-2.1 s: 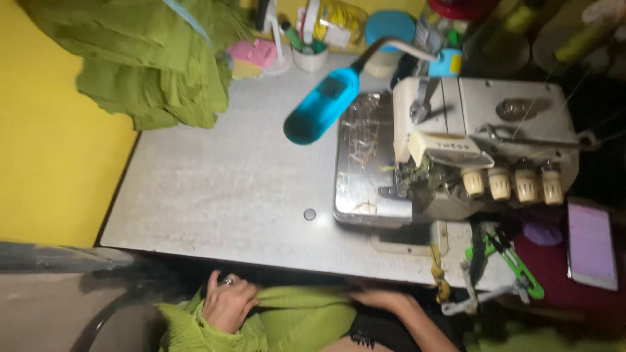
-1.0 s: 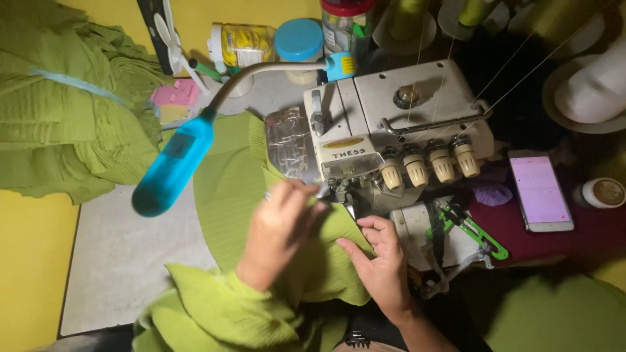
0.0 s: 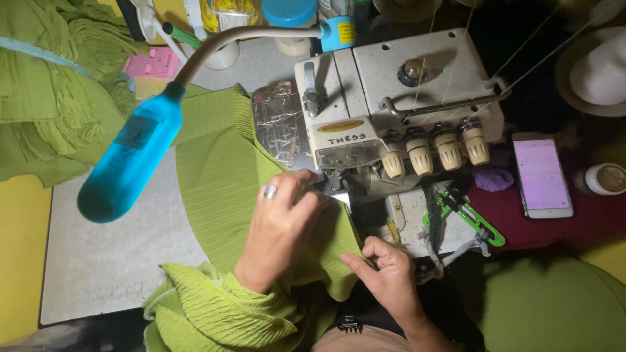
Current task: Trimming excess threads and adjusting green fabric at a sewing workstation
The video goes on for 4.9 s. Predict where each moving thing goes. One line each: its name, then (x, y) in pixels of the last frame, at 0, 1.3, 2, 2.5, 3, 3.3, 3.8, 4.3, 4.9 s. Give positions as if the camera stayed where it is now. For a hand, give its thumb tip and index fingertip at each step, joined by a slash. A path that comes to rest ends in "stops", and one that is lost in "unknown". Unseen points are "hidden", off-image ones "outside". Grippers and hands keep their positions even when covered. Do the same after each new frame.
green pleated fabric garment: (245, 186) (271, 210) (264, 211) (255, 173) (237, 169) (227, 165) (256, 168) (236, 222) (288, 258)
left hand: (322, 201)/(311, 200) (338, 334)/(347, 321) (341, 350)/(331, 302) (313, 233)/(305, 215) (319, 219)/(308, 195) (314, 185)/(293, 161) (201, 145)/(169, 129) (207, 330)/(225, 325) (272, 251)/(308, 216)
right hand: (343, 256)/(370, 269) (369, 318)/(348, 281) (360, 321)/(367, 282) (342, 294)/(342, 263) (334, 237)/(330, 208) (346, 223)/(335, 202) (401, 240)/(395, 219) (337, 241)/(291, 242) (310, 266)/(300, 250)

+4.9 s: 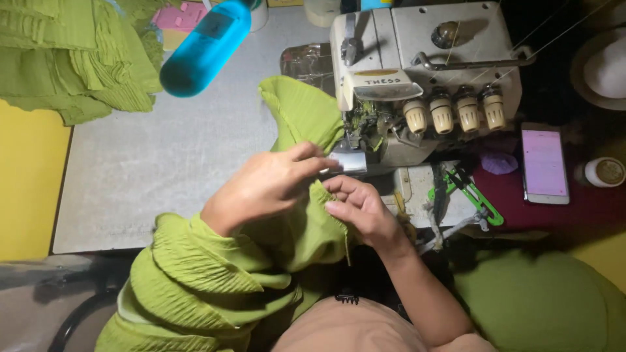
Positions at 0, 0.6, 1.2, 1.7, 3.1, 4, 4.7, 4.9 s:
green pleated fabric garment: (305, 200) (305, 182) (318, 179) (326, 177) (306, 155) (309, 146) (288, 112) (283, 106)
left hand: (291, 193)/(329, 162) (290, 188)/(274, 198) (304, 116)/(301, 92) (335, 137)/(324, 139) (350, 259)/(352, 256) (352, 256)/(343, 213) (345, 175)/(341, 162) (339, 169)/(335, 153)
right hand: (325, 209)/(317, 196) (352, 205)/(343, 205) (369, 204)/(377, 187) (364, 217)/(371, 209) (375, 247)/(358, 241) (364, 276)/(375, 253) (348, 221)/(347, 205) (347, 199)/(348, 178)

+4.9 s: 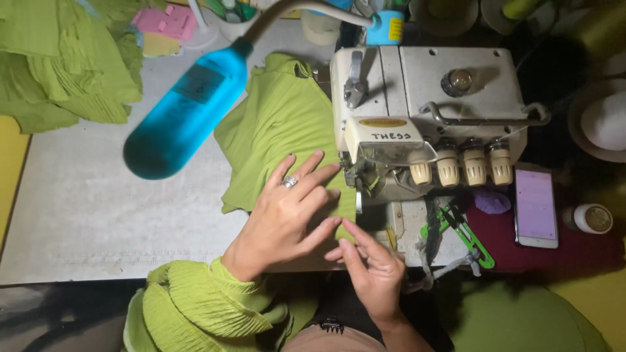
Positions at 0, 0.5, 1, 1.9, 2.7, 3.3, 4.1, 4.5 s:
green pleated fabric garment: (279, 142) (271, 118) (278, 207) (204, 288) (258, 230) (261, 250) (283, 206) (284, 212)
black and green thread snips: (458, 223) (458, 223) (461, 230) (216, 289) (469, 224) (463, 215) stops
left hand: (338, 218)/(333, 199) (334, 171)/(320, 144) (279, 229)/(263, 194) (130, 282)/(121, 282) (309, 276)/(299, 279) (264, 341)/(256, 347) (340, 202)/(345, 172) (338, 205)/(344, 177)
right hand: (343, 244)/(345, 221) (369, 226)/(364, 205) (459, 237)/(474, 221) (213, 302)/(211, 278) (462, 232)/(474, 219) (335, 262)/(324, 248) (325, 255)/(319, 238) (316, 284)/(310, 257)

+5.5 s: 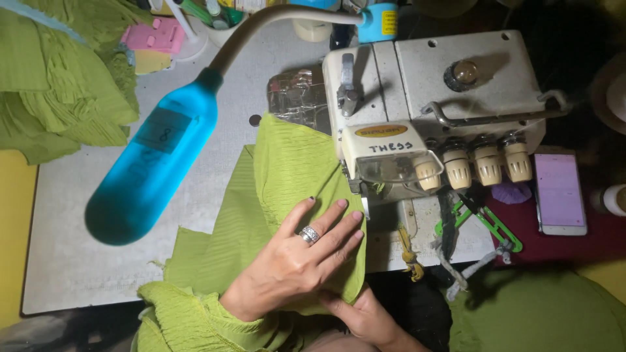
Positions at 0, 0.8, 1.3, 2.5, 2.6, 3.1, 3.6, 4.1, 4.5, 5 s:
green pleated fabric garment: (274, 215) (272, 212) (266, 208) (260, 231) (257, 222) (261, 220) (258, 212) (255, 217) (275, 230) (246, 216)
right hand: (322, 298)/(320, 257) (323, 283)/(320, 289) (334, 255)/(333, 264) (318, 270)/(311, 252) (316, 283)/(308, 262) (328, 293)/(321, 291) (326, 290)/(319, 278) (325, 303)/(323, 298) (329, 278)/(320, 261) (325, 288)/(326, 267)

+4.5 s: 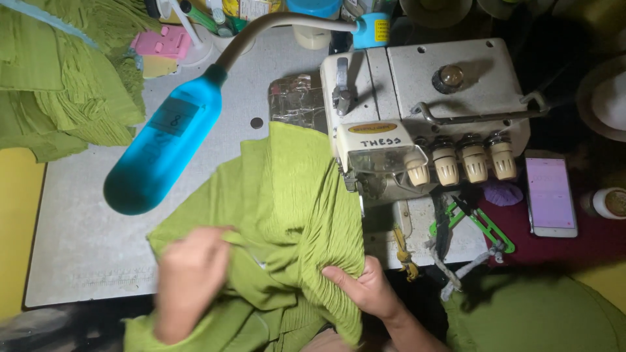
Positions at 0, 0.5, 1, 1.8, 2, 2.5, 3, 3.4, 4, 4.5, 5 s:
green pleated fabric garment: (274, 225) (247, 210) (241, 207) (246, 207) (254, 216) (231, 204) (224, 214) (235, 214) (232, 214) (234, 211) (239, 209)
left hand: (216, 243)/(227, 232) (335, 274)/(343, 240) (341, 260)/(345, 233) (301, 241)/(278, 176) (265, 234)/(241, 198) (264, 231)/(259, 203) (333, 259)/(339, 230) (226, 267)/(200, 237) (329, 266)/(336, 239) (331, 251)/(344, 234) (334, 249)/(348, 233)
right hand: (325, 272)/(318, 256) (322, 283)/(323, 263) (322, 276)/(328, 291) (323, 270)/(317, 259) (322, 271)/(313, 263) (320, 275)/(313, 263) (318, 273)/(313, 260) (325, 258)/(316, 249) (323, 271)/(320, 272) (324, 271)/(330, 283) (326, 269)/(326, 278)

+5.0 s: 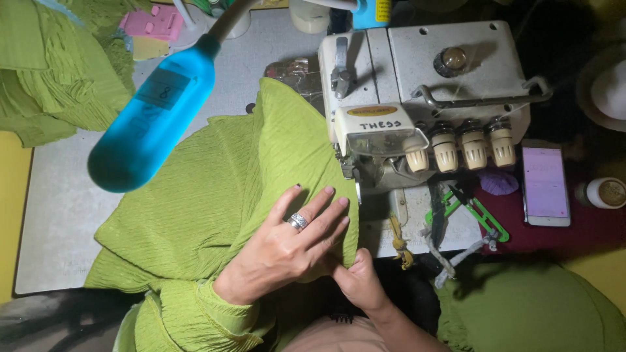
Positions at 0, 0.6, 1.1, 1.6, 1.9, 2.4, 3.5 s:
green pleated fabric garment: (235, 196) (228, 197) (231, 196) (229, 199) (230, 201) (225, 199) (211, 216)
black and green thread snips: (467, 202) (467, 202) (467, 202) (467, 202) (467, 202) (467, 202) (479, 214)
left hand: (331, 236)/(345, 220) (327, 234)/(343, 218) (328, 234)/(346, 219) (332, 248)/(343, 220) (329, 239)/(342, 222) (331, 231)/(347, 198) (284, 179)/(257, 134)
right hand: (323, 257)/(323, 266) (321, 256)/(327, 272) (318, 267)/(310, 262) (310, 274)/(306, 258) (313, 269)/(311, 259) (315, 254)/(312, 261) (475, 228)/(490, 209)

